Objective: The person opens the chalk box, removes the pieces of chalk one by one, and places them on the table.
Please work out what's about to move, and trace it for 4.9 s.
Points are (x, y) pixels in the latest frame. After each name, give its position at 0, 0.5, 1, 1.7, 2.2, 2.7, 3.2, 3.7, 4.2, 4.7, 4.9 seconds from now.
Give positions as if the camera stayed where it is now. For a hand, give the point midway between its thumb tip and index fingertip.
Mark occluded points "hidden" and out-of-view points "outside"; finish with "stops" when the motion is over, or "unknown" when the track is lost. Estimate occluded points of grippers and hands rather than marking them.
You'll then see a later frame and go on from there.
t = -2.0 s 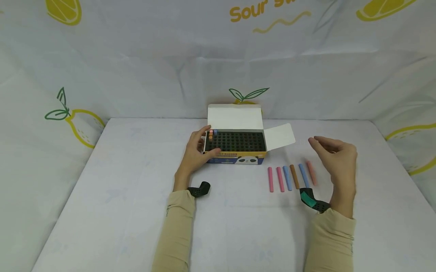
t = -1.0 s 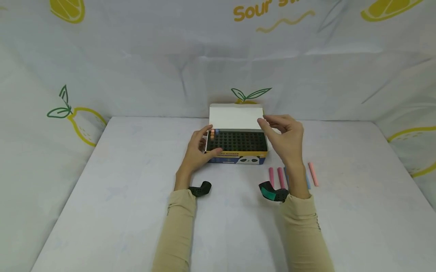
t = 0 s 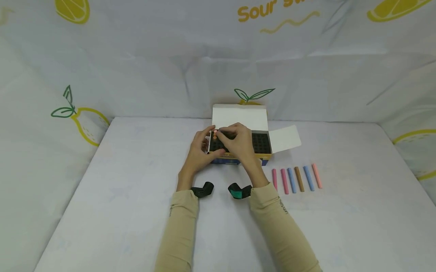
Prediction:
dark blue chalk stick: (220, 131) (220, 131) (219, 131) (219, 128) (221, 127) (222, 129) (227, 132) (245, 138) (283, 142) (320, 149) (328, 159)
right hand: (222, 132) (224, 132) (225, 131) (224, 127) (225, 123) (227, 122) (232, 126) (251, 132) (291, 136) (330, 142) (337, 151)

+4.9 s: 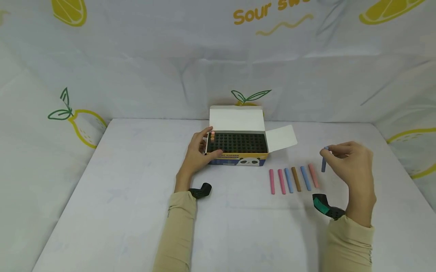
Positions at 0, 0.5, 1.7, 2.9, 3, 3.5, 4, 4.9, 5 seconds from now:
dark blue chalk stick: (324, 159) (324, 176) (321, 177) stops
right hand: (332, 151) (332, 165) (326, 166) (333, 139) (330, 134) (290, 120) (259, 121) (217, 140) (217, 140)

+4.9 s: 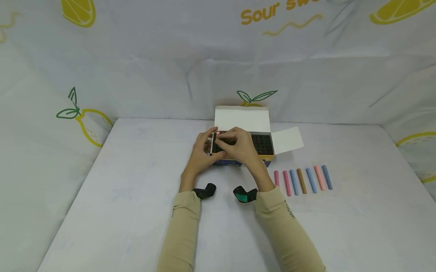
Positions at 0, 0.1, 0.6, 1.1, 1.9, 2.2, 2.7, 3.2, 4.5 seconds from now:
brown chalk stick: (217, 140) (217, 140) (218, 138) (217, 136) (222, 133) (228, 134) (242, 143) (261, 149) (341, 176)
right hand: (222, 140) (222, 140) (222, 140) (221, 135) (227, 126) (233, 128) (247, 138) (266, 144) (347, 166)

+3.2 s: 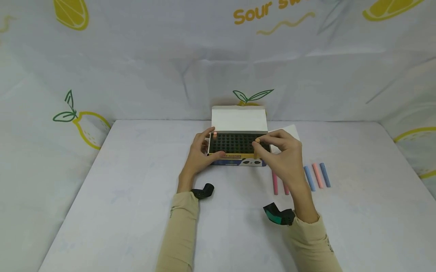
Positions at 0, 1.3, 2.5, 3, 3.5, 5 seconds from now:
brown chalk stick: (257, 149) (338, 174) (334, 176) stops
right hand: (262, 143) (344, 163) (340, 166) (341, 146) (287, 124) (218, 137)

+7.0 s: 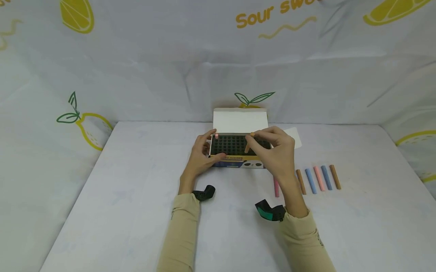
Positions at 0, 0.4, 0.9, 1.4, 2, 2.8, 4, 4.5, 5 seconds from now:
brown chalk stick: (249, 144) (265, 146) (313, 149) (343, 168) (345, 176) (343, 178) hidden (343, 176) (343, 176)
right hand: (255, 138) (272, 140) (321, 142) (351, 160) (352, 167) (349, 170) (328, 137) (283, 129) (242, 127)

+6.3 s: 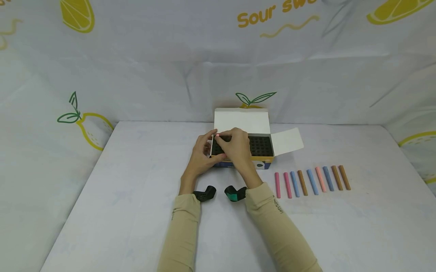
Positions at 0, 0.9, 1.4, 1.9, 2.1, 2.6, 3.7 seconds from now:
light pink chalk stick: (218, 135) (218, 132) (224, 131) (239, 144) (245, 146) (279, 149) (358, 176)
right hand: (222, 136) (221, 129) (230, 126) (243, 138) (250, 141) (286, 142) (367, 169)

